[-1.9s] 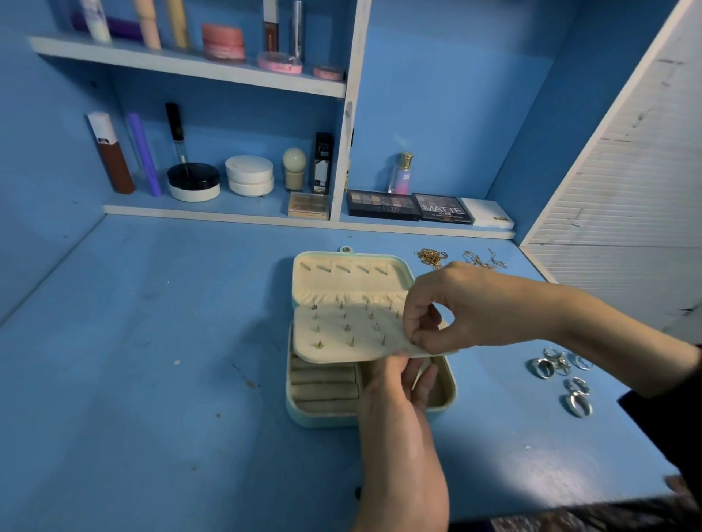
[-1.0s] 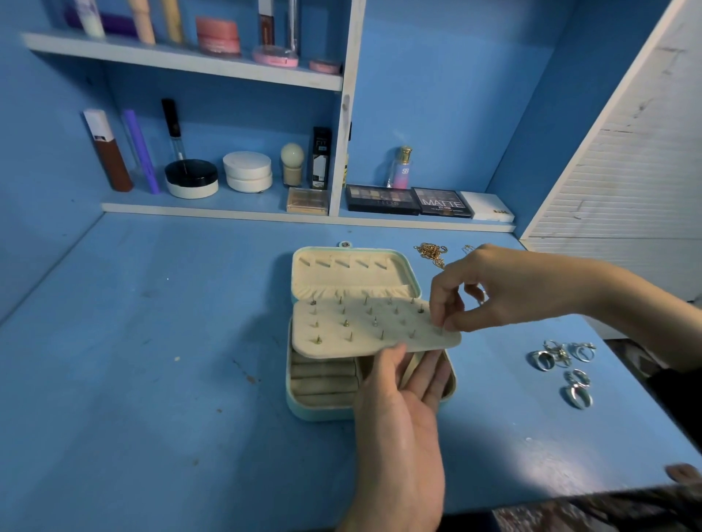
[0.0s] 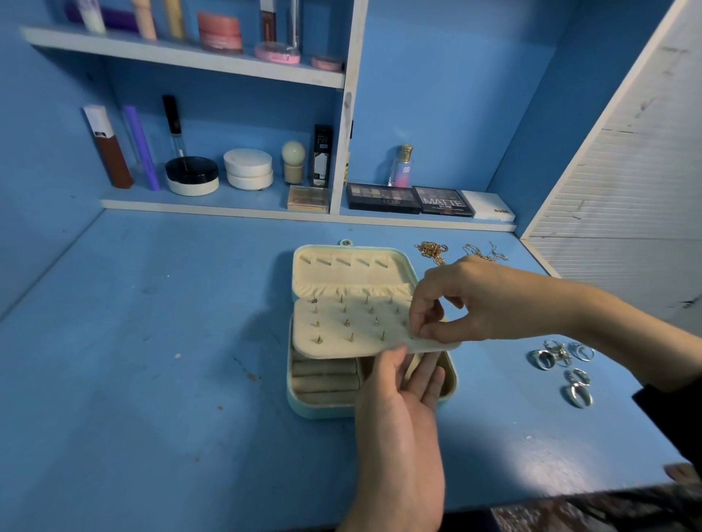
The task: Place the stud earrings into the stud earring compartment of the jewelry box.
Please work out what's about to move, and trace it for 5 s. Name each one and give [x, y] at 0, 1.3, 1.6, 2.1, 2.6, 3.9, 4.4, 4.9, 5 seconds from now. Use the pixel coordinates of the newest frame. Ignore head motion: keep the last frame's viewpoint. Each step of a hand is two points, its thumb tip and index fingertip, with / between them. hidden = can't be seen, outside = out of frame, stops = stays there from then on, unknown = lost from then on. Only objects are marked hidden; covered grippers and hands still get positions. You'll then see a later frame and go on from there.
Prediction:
left hand: [402, 345]/[413, 321] [417, 360]/[419, 360] [412, 353]/[425, 343] [410, 350]/[420, 329] [420, 371]/[430, 335] [313, 268]/[305, 244] [312, 298]/[302, 290] [300, 308]/[301, 309] [298, 307]/[301, 311]
right hand: [425, 331]/[411, 337] [406, 348]/[417, 345] [407, 344]/[415, 345] [427, 358]/[428, 329] [431, 345]/[443, 318] [433, 265]/[438, 262] [414, 290]/[418, 291] [323, 307]/[318, 311] [323, 310]/[319, 315]

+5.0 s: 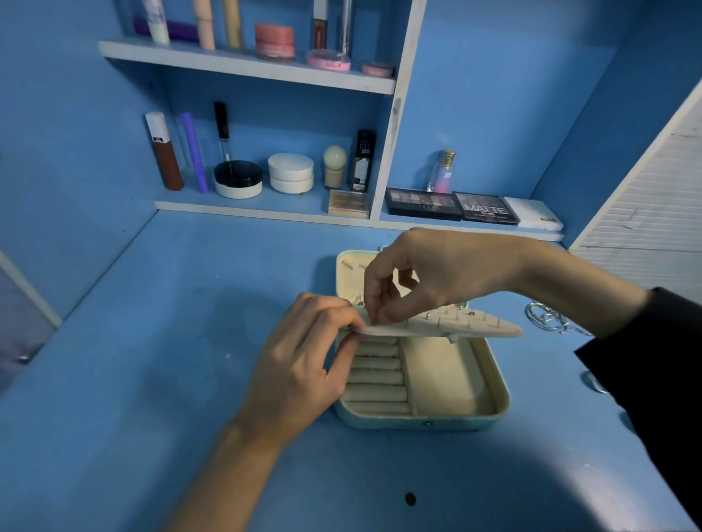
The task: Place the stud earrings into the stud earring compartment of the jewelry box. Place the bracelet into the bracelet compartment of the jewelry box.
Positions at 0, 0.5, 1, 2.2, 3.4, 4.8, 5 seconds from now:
gold textured hoop bracelet: [586, 322] [586, 322] [586, 322] [586, 322] [586, 322] [536, 291] [537, 291]
left hand: [351, 315]/[354, 320] [349, 315]/[356, 322] [351, 316]/[356, 325] [366, 235]/[354, 219] [346, 260]/[337, 228] [378, 257]/[375, 232] [471, 278]/[480, 274]
right hand: [375, 320]/[373, 325] [375, 320]/[367, 323] [367, 322]/[365, 326] [493, 244]/[477, 234] [474, 280]/[467, 255] [537, 291]/[529, 286] [544, 289]/[533, 284]

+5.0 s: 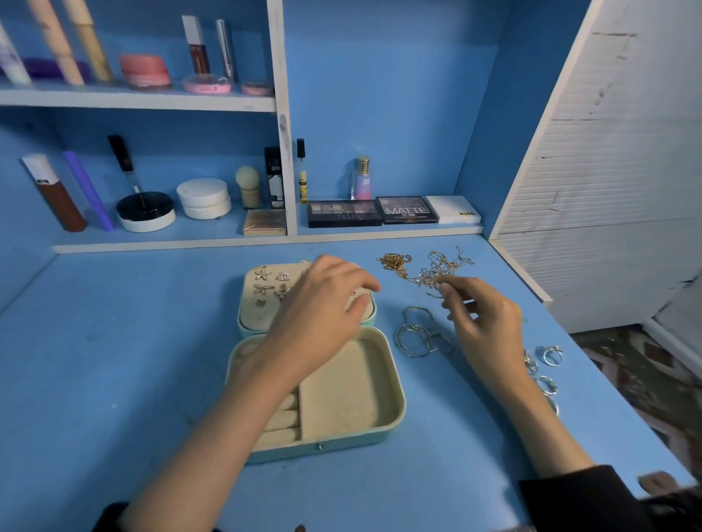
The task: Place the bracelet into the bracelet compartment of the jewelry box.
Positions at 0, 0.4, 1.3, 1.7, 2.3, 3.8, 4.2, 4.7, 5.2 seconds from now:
large silver hoop bracelet: [414, 340] [414, 341] [327, 359] [323, 365] [327, 368] hidden hidden [325, 365] [325, 365]
gold textured hoop bracelet: [439, 289] [436, 287] [388, 314] [346, 389] [343, 408] [329, 416] stops
gold hoop bracelet: [418, 318] [418, 318] [418, 318] [418, 318] [418, 318] [425, 328] [465, 292] [485, 283] [471, 286]
large silver hoop bracelet: hidden hidden hidden [480, 344] [480, 344] [480, 344] [480, 344] [484, 345] [409, 330]
left hand: [367, 286]/[378, 279] [409, 318]/[421, 319] [339, 327]/[338, 326] [338, 339]/[333, 334] [331, 347]/[361, 349] [400, 316]/[409, 315] [425, 313]/[433, 310] [469, 324]/[463, 315] [406, 295]/[403, 300]
right hand: [444, 285]/[434, 282] [449, 281]/[439, 278] [399, 323]/[389, 319] [360, 390]/[348, 387] [387, 376]/[365, 390] [438, 307]/[440, 307] [483, 278]/[478, 276] [507, 274]/[507, 268] [492, 273]/[492, 269]

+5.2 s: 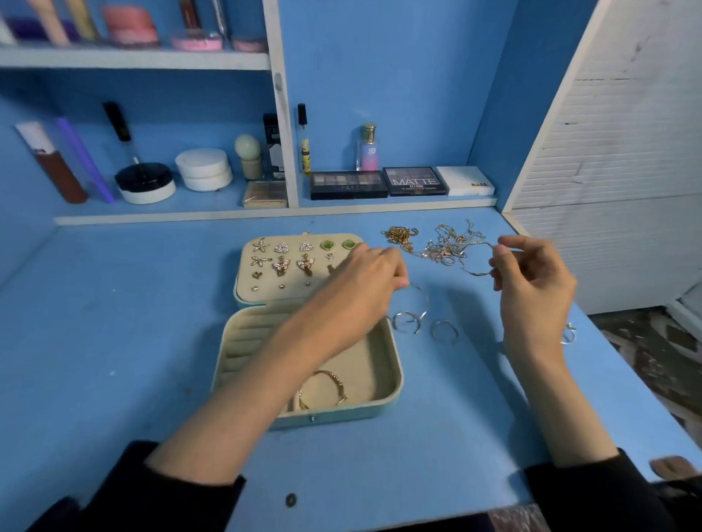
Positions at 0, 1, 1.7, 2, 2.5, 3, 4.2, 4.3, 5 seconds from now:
gold hoop bracelet: [478, 259] [324, 378] [325, 385] stops
large silver hoop bracelet: [408, 303] [328, 334] stops
small open silver hoop: [406, 322] [406, 322] [406, 322] [406, 322] [406, 322] [409, 323] [371, 332] stops
small open silver hoop: [444, 331] [444, 331] [444, 331] [444, 331] [444, 331] [447, 337] [448, 337] [444, 333] [370, 333]
left hand: [408, 267]/[405, 273] [310, 322]/[316, 303] [323, 315]/[362, 312] [310, 309]/[360, 308] [346, 292]/[364, 290] [416, 298]/[423, 291] [375, 297]/[371, 289] [334, 264]/[330, 266] [207, 256]/[207, 246]
right hand: [501, 244]/[501, 240] [332, 359]/[327, 345] [356, 368]/[335, 374] [353, 370]/[322, 370] [453, 317]/[444, 310] [448, 326]/[450, 331] [451, 329]/[454, 333] [449, 324]/[451, 331] [368, 320]/[377, 316]

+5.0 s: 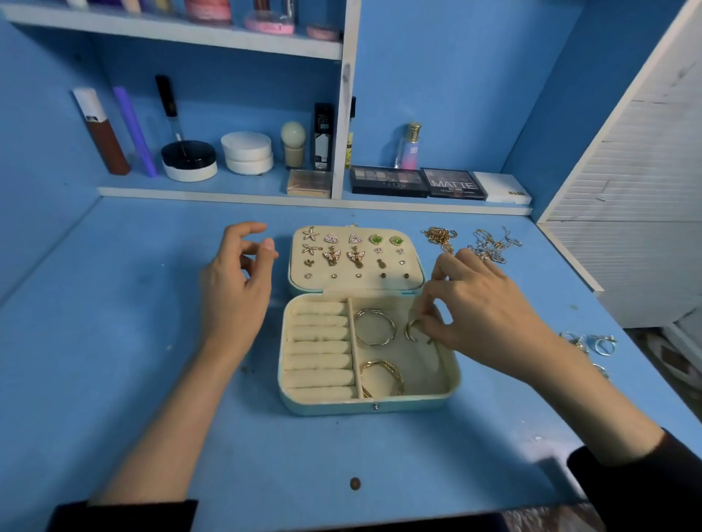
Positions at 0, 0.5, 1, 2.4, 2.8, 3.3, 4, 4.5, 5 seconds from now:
left hand: [268, 239]/[266, 230] [268, 240]/[267, 229] [271, 241]/[267, 228] [273, 252]/[274, 232] [275, 246]/[279, 231] [294, 217]/[307, 222] [255, 187]/[293, 191] [257, 189]/[291, 195] [258, 190]/[292, 197]
right hand: [419, 316]/[428, 314] [417, 348]/[426, 327] [419, 334]/[403, 350] [416, 283]/[407, 280] [422, 249]/[412, 238] [415, 241]/[403, 232] [432, 235]/[423, 226] [461, 256]/[445, 250] [454, 298]/[445, 290]

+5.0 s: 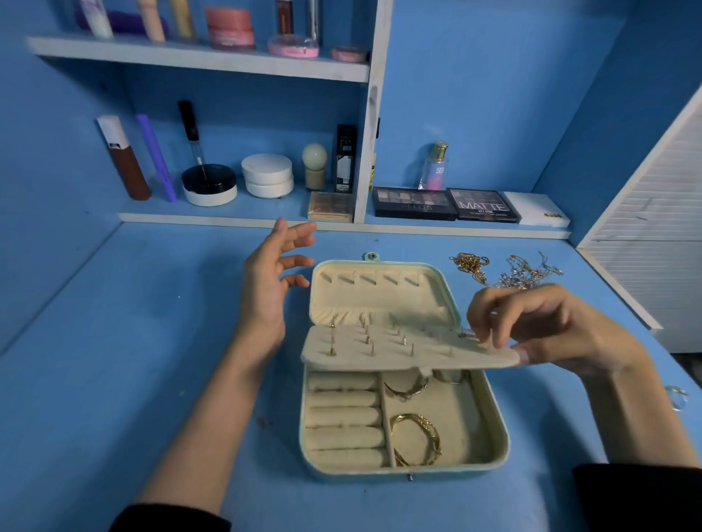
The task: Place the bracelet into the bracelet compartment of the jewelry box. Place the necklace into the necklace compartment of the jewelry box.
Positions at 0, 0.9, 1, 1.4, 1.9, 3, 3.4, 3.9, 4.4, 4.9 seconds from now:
thin chain necklace: [518, 264] [518, 264] [518, 264] [518, 264] hidden [501, 257] [504, 233] [487, 231] [388, 259] [338, 269]
left hand: [280, 221]/[315, 227] [305, 247]/[312, 241] [309, 257]/[307, 250] [325, 258]/[332, 262] [315, 242]/[339, 246] [318, 240]/[337, 239] stops
right hand: [502, 351]/[491, 340] [466, 270]/[463, 262] [457, 277]/[451, 279] [446, 280]/[443, 279] [486, 257]/[478, 255] [521, 230]/[524, 234] [530, 194]/[529, 186] [496, 168]/[490, 153] [391, 208]/[383, 195] [335, 226]/[325, 215]

